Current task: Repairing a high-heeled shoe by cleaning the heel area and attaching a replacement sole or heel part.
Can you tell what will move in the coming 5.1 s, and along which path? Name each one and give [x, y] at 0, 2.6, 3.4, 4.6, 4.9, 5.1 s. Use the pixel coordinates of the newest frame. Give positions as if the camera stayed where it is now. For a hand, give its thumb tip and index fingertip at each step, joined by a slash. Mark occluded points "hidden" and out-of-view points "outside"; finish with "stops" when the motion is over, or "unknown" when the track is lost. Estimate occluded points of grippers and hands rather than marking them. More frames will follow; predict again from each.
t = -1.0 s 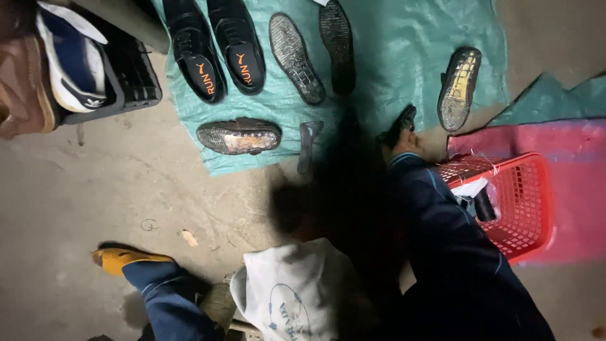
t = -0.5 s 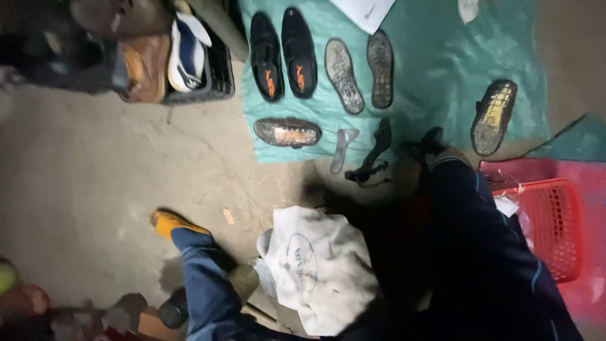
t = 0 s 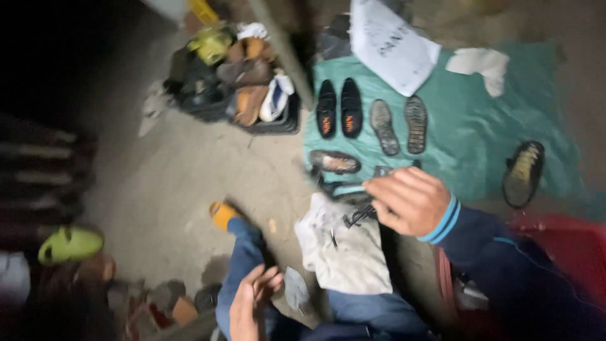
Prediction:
black high-heeled sandal: [345, 189] [243, 331] [262, 319] [231, 310] stops
black insole: [383, 172] [385, 163] [329, 231] [243, 308] [235, 313] [227, 316]
left hand: [248, 284]/[259, 269] outside [238, 271]/[242, 273] [231, 308]/[235, 310] [223, 314]/[223, 314] [210, 334]/[202, 334]
right hand: [377, 196]/[369, 183] [382, 176]/[393, 173] [325, 233]/[323, 227] [263, 321]/[256, 308] [266, 322]/[261, 311] [254, 306]/[251, 303]

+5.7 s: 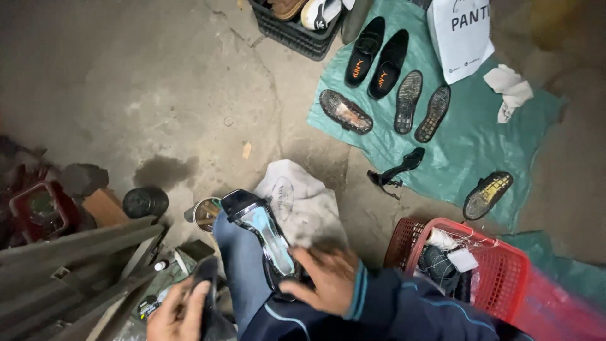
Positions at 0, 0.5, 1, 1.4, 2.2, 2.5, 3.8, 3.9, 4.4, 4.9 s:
black high-heeled sandal: [266, 237] [263, 234] [270, 265] [259, 272] [268, 225] [267, 224] [272, 229] [274, 229] stops
black insole: [208, 301] [181, 299] [135, 323] [197, 311] [256, 282] [259, 281] [266, 253] stops
left hand: [207, 286]/[206, 281] [173, 286]/[178, 287] [145, 315]/[125, 307] [188, 292]/[198, 296] [249, 262]/[260, 261] [256, 260]/[264, 260] [266, 228]/[275, 241] [267, 226]/[276, 239] [268, 224]/[275, 238] [273, 223]/[277, 242]
right hand: [279, 287]/[287, 252] [280, 295]/[283, 281] [301, 260]/[298, 262] [284, 261]/[285, 253] [277, 198]/[264, 197] [264, 208]/[265, 198] [284, 215]/[271, 192] [281, 219]/[274, 191] [284, 222]/[273, 192] [283, 207]/[270, 193]

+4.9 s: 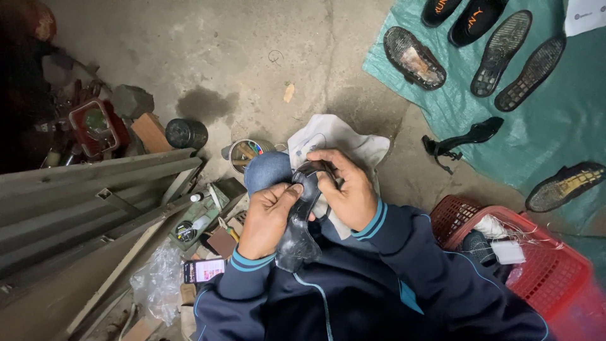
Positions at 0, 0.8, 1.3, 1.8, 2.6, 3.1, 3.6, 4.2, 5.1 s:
black high-heeled sandal: [311, 196] [304, 200] [303, 202] [303, 201] [305, 201] [304, 201] [304, 203] [304, 205] [302, 212]
black insole: [300, 217] [299, 217] [299, 218] [299, 217] [299, 219] [299, 221] [299, 224] [300, 226] [295, 232]
left hand: [308, 187]/[309, 209] [300, 206]/[301, 230] [293, 208]/[291, 231] [294, 209]/[289, 231] [295, 209]/[284, 234] [295, 211]/[284, 236] [295, 215]/[290, 234] [296, 217]/[293, 233] [291, 221]/[284, 241]
right hand: [321, 170]/[309, 152] [320, 163]/[306, 150] [316, 164]/[302, 153] [316, 165]/[302, 154] [311, 179]/[305, 158] [303, 177]/[302, 163] [315, 185]/[299, 162] [322, 185]/[301, 168] [297, 212]/[296, 169]

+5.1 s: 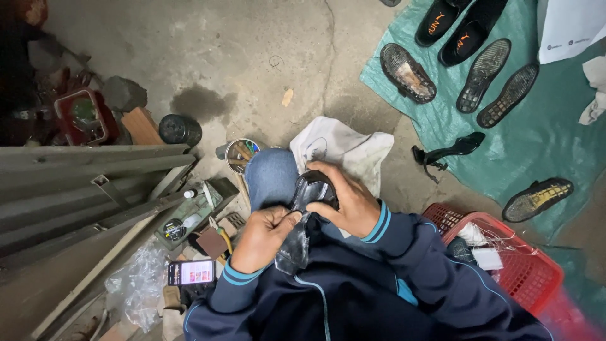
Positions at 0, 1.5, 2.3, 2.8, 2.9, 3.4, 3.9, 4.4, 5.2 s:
black high-heeled sandal: [308, 203] [307, 200] [303, 206] [300, 207] [302, 207] [301, 209] [304, 211] [307, 177] [311, 142]
black insole: [300, 222] [301, 216] [299, 219] [297, 222] [298, 222] [297, 224] [300, 223] [315, 173] [318, 145]
left hand: [294, 213]/[286, 233] [290, 219]/[290, 233] [289, 222]/[290, 233] [291, 224]/[289, 236] [290, 225]/[288, 237] [292, 225]/[289, 237] [291, 225]/[281, 239] [231, 245]/[244, 239] [295, 188]/[296, 170]
right hand: [306, 201]/[308, 158] [313, 186]/[315, 153] [302, 191]/[312, 156] [291, 199]/[312, 158] [301, 185]/[312, 160] [301, 217]/[306, 157] [328, 181]/[317, 168] [355, 153]/[345, 145] [346, 170]/[354, 148]

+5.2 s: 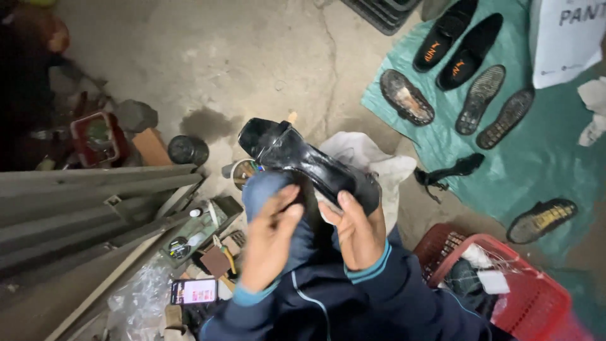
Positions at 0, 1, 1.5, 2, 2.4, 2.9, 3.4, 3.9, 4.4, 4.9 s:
black high-heeled sandal: [311, 169] [286, 208] [297, 210] [300, 227] [304, 235] [295, 231] [296, 235] [306, 242] [303, 246] [300, 245]
black insole: [317, 171] [289, 213] [300, 227] [301, 233] [304, 242] [299, 236] [300, 239] [308, 246] [306, 248] [303, 250]
left hand: [295, 214]/[296, 196] [295, 224]/[298, 199] [301, 227]/[304, 219] [309, 239]/[303, 227] [303, 234]/[303, 235] [284, 224]/[284, 247] [285, 228]/[284, 248] [302, 239]/[289, 259] [307, 244]/[310, 235] [302, 247]/[308, 235]
right hand: [343, 196]/[351, 174] [306, 204]/[305, 185] [312, 215]/[310, 209] [316, 214]/[320, 212] [316, 220]/[318, 211] [315, 233]/[320, 198] [308, 235]/[301, 219] [316, 229]/[313, 219] [320, 238]/[315, 216] [314, 241]/[301, 214]

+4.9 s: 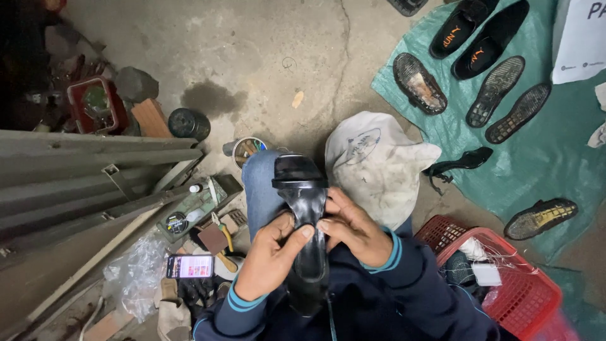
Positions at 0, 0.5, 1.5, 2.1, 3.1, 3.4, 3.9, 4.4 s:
black high-heeled sandal: [306, 227] [294, 237] [291, 235] [291, 240] [293, 244] [291, 244] [294, 237] [299, 237]
black insole: [309, 232] [296, 240] [293, 241] [294, 244] [295, 247] [294, 247] [296, 240] [300, 241]
left hand: [309, 229]/[315, 218] [279, 221]/[273, 215] [271, 206]/[267, 211] [270, 213]/[264, 217] [270, 215]/[265, 224] [268, 214]/[262, 224] [281, 217]/[261, 207] [290, 220]/[284, 230]
right hand: [320, 224]/[308, 196] [304, 228]/[294, 208] [298, 223]/[296, 197] [301, 218]/[301, 195] [303, 216]/[306, 193] [294, 226]/[291, 200] [305, 207]/[302, 198] [311, 206]/[298, 194]

